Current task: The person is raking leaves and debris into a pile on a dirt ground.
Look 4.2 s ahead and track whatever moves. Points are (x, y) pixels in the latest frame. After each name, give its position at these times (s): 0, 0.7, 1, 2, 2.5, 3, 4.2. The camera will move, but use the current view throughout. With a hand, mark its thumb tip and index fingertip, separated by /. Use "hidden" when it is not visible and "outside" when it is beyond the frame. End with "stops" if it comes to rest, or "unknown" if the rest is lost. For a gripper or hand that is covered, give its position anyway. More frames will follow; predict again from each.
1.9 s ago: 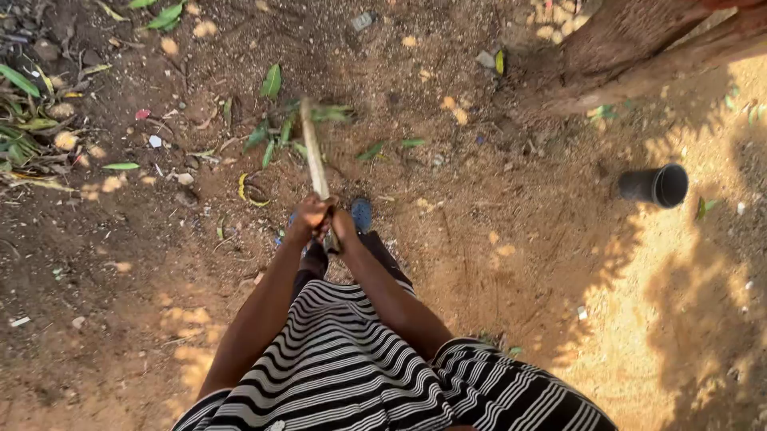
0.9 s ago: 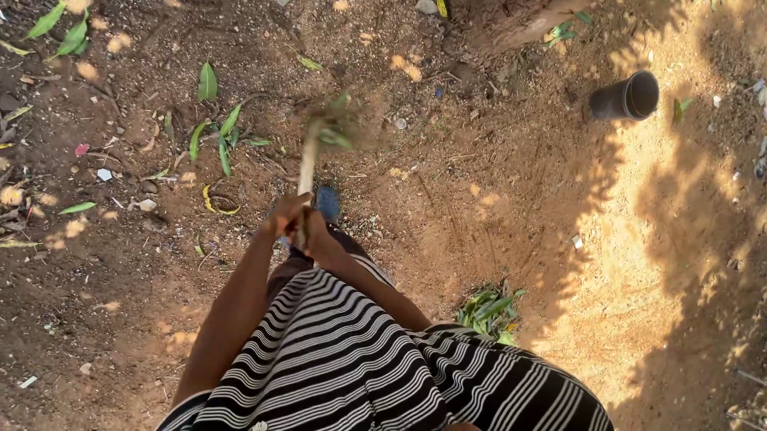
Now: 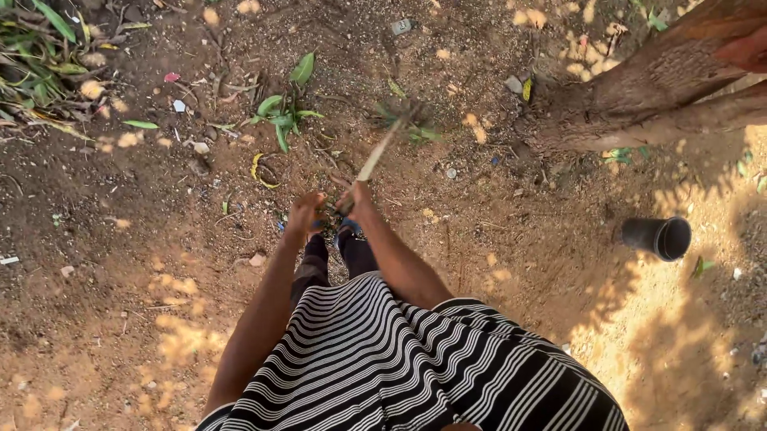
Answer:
wooden-handled rake: (374, 159) (326, 119) (351, 108) (187, 134) (232, 201) (11, 124) outside
left hand: (318, 196)/(320, 194) (283, 152)/(296, 161) (230, 132)/(244, 142) (87, 175)/(111, 181) (27, 200)/(46, 201) outside outside
right hand: (358, 179)/(346, 187) (328, 153)/(321, 154) (337, 128)/(325, 135) (175, 169)/(161, 177) (197, 210)/(181, 211) (37, 153)/(19, 157) outside

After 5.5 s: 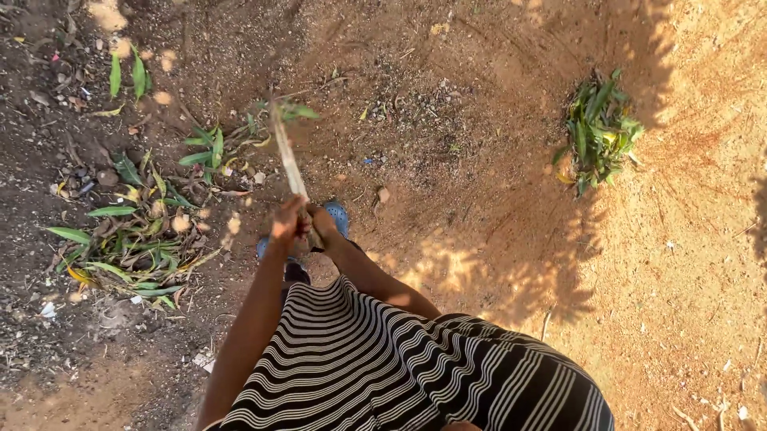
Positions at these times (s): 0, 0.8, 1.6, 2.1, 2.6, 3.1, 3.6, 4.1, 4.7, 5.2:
wooden-handled rake: (291, 168) (294, 178) (302, 97) (326, 87) (214, 166) (224, 174) (152, 263) (257, 185) (168, 250) (186, 234)
left hand: (302, 199)/(308, 200) (285, 220)/(292, 202) (238, 185)/(247, 179) (268, 137)/(272, 136) (234, 192)/(226, 187) (179, 276)/(193, 264) (177, 299)/(183, 307) (216, 259)/(226, 248) (190, 274)/(199, 273) (149, 321)/(159, 310)
right hand: (307, 203)/(302, 215) (304, 210)/(296, 222) (312, 129)/(308, 145) (319, 123)/(317, 131) (225, 215)/(223, 228) (231, 208)/(230, 215) (186, 306)/(178, 322) (258, 222)/(253, 229) (183, 294)/(175, 315) (190, 267)/(194, 278)

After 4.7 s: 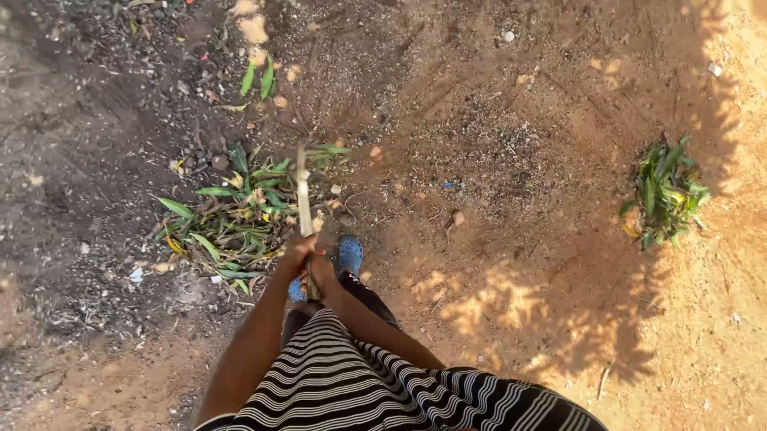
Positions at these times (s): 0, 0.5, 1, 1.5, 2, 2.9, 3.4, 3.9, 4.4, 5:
wooden-handled rake: (304, 206) (308, 201) (187, 303) (286, 247) (186, 308) (147, 338) (143, 349) (205, 342) (268, 298) (283, 191)
pile of leaves and twigs: (237, 221) (237, 221) (197, 245) (134, 272) (146, 283) (101, 327) (218, 214) stops
left hand: (316, 233)/(318, 236) (276, 268)/(281, 262) (179, 337)/(195, 340) (179, 343)/(196, 332) (157, 340)/(177, 346) (176, 334)/(189, 345) (177, 338)/(196, 345) (237, 332)/(256, 336) (284, 297)/(302, 300) (304, 194)/(317, 201)
right hand: (311, 249)/(302, 266) (303, 232)/(302, 245) (197, 341)/(187, 353) (284, 275)/(274, 286) (187, 342)/(177, 351) (150, 368)/(156, 382) (149, 380)/(156, 402) (229, 362)/(231, 370) (286, 322)/(285, 312) (300, 209)/(298, 224)

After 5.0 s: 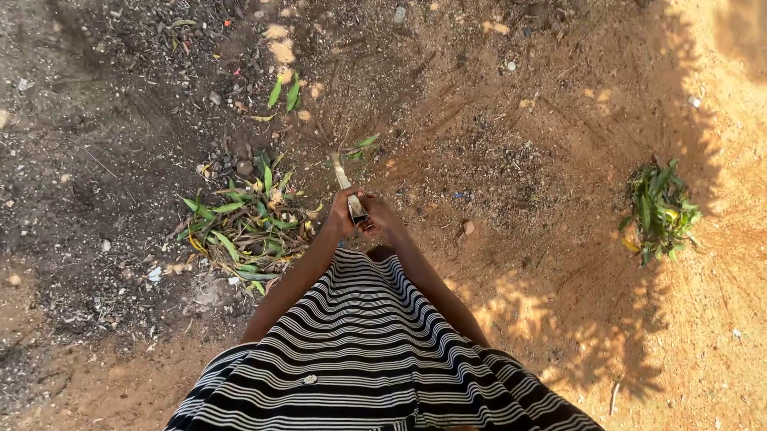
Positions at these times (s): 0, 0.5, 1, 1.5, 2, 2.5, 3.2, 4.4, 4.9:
wooden-handled rake: (344, 182) (324, 113) (302, 58) outside outside (197, 1) outside (237, 25) outside
left hand: (360, 187)/(371, 194) (331, 129)/(344, 131) (327, 79)/(335, 88) (265, 15)/(275, 28) outside (204, 5)/(212, 11) (227, 20)/(234, 26) (265, 27)/(268, 41) outside
right hand: (361, 196)/(355, 212) (329, 122)/(326, 133) (319, 70)/(320, 85) (270, 17)/(272, 31) outside/(193, 8) (239, 18)/(244, 29) outside (273, 44)/(279, 51) outside

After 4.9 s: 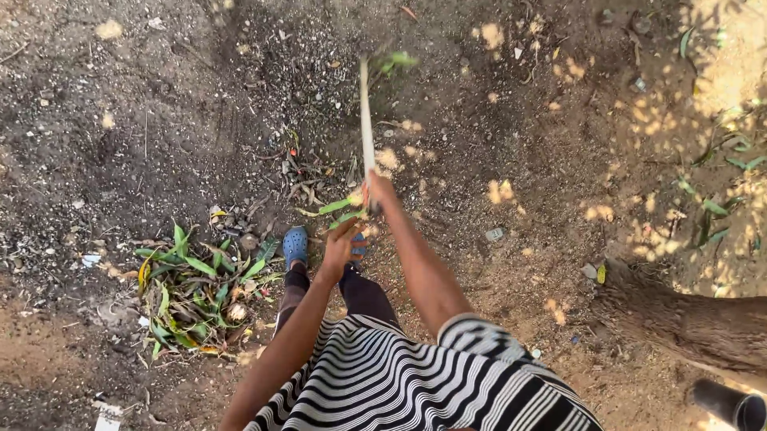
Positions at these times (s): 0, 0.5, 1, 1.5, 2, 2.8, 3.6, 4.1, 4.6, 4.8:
wooden-handled rake: (367, 129) (356, 180) (357, 205) (345, 218) (262, 263) (155, 326) (172, 306) (219, 258) (193, 315) (142, 354)
pile of leaves and twigs: (198, 290) (198, 290) (198, 290) (198, 290) (198, 290) (136, 331) (106, 355) (106, 355) (106, 355) (136, 329)
left hand: (354, 227)/(357, 218) (341, 253)/(341, 247) (313, 278)/(315, 275) (286, 302)/(286, 296) (252, 302)/(264, 307) (158, 344)/(169, 340) (149, 365)/(168, 364) (170, 366)/(184, 354) (178, 371)/(193, 365) (130, 368)/(147, 362)
right hand: (371, 168)/(363, 184) (342, 240)/(342, 243) (359, 252)/(348, 267) (326, 259)/(319, 269) (258, 308)/(248, 329) (167, 371)/(156, 391) (183, 346)/(178, 364) (227, 302)/(219, 313) (179, 369)/(168, 383) (154, 389)/(138, 414)

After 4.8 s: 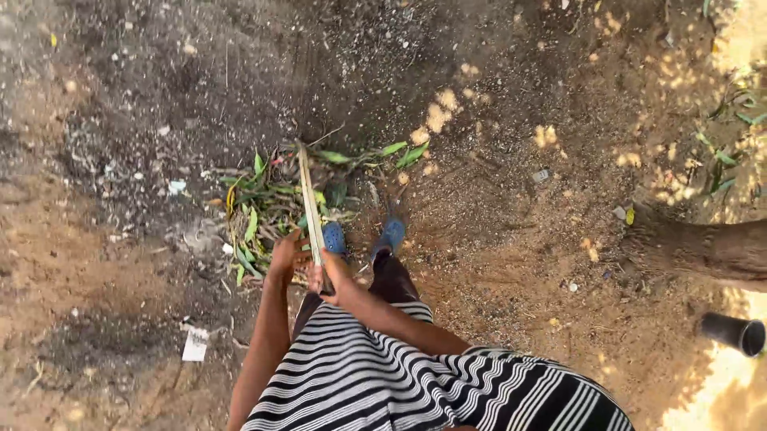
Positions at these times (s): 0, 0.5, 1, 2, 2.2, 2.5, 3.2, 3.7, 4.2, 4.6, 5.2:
wooden-handled rake: (312, 213) (416, 168) (356, 227) (329, 340) (313, 333) (253, 351) (233, 340) (321, 254) (347, 203) (296, 257) (289, 217)
pile of leaves and twigs: (278, 210) (279, 217) (279, 217) (279, 217) (279, 217) (277, 228) (266, 223) (271, 211) (271, 211) (281, 215) (261, 225)
left hand: (297, 229)/(302, 231) (358, 229)/(363, 239) (312, 261)/(318, 265) (323, 353)/(320, 374) (311, 342)/(306, 362) (252, 369)/(250, 391) (242, 358)/(235, 381) (266, 329)/(280, 324) (264, 287)/(273, 285) (255, 279)/(266, 275) (213, 298)/(221, 295)
right hand: (322, 247)/(313, 264) (413, 206)/(398, 219) (338, 257)/(327, 270) (325, 344)/(325, 358) (311, 341)/(312, 356) (256, 349)/(255, 366) (233, 370)/(226, 380) (316, 285)/(304, 294) (333, 239)/(319, 250) (285, 305)/(274, 320) (268, 263)/(258, 277)

